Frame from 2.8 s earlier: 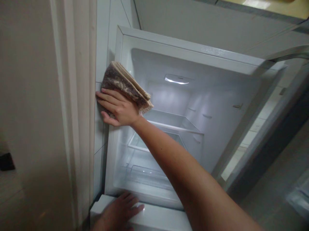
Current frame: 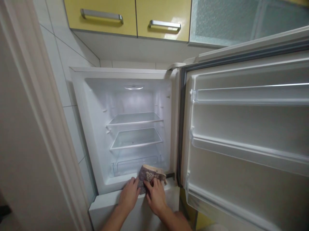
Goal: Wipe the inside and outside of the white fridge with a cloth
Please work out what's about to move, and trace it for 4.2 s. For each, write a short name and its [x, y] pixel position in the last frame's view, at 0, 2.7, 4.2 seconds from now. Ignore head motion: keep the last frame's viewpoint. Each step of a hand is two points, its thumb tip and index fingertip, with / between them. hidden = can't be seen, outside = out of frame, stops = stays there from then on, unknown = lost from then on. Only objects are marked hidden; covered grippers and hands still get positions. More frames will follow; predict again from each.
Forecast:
clear plastic fridge drawer: [137, 164] [130, 167] [130, 145]
left hand: [136, 189]/[140, 179] [143, 182]/[139, 172] [134, 152]/[145, 148]
right hand: [149, 193]/[143, 181] [147, 180]/[151, 174] [149, 183]/[152, 178]

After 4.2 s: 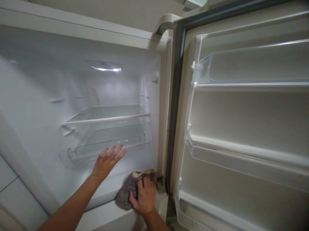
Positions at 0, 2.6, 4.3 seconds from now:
gray-brown cleaning cloth: [136, 187] [101, 172] [97, 173]
left hand: [112, 156]/[126, 150] [106, 225]/[106, 193] outside/[93, 196]
right hand: [132, 191]/[136, 185] [84, 177]/[89, 168] [80, 181]/[88, 173]

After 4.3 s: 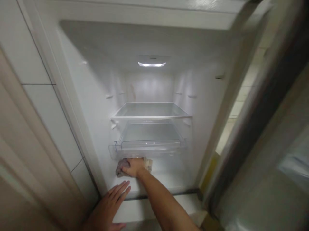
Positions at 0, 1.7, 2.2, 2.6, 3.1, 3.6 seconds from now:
gray-brown cleaning cloth: [133, 166] hidden [163, 176] [170, 202] [174, 205] [140, 202]
left hand: [124, 221]/[130, 188] [126, 224]/[131, 188] [127, 215]/[131, 190] stops

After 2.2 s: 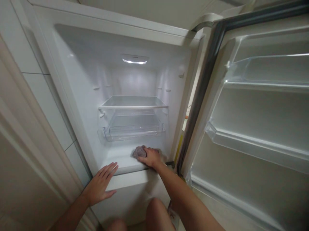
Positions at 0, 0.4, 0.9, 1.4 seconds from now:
gray-brown cleaning cloth: [146, 155] [151, 172] [154, 174] [127, 176]
right hand: [137, 159]/[142, 148] [137, 181]/[142, 167] [144, 178]/[147, 170] [115, 185]/[121, 175]

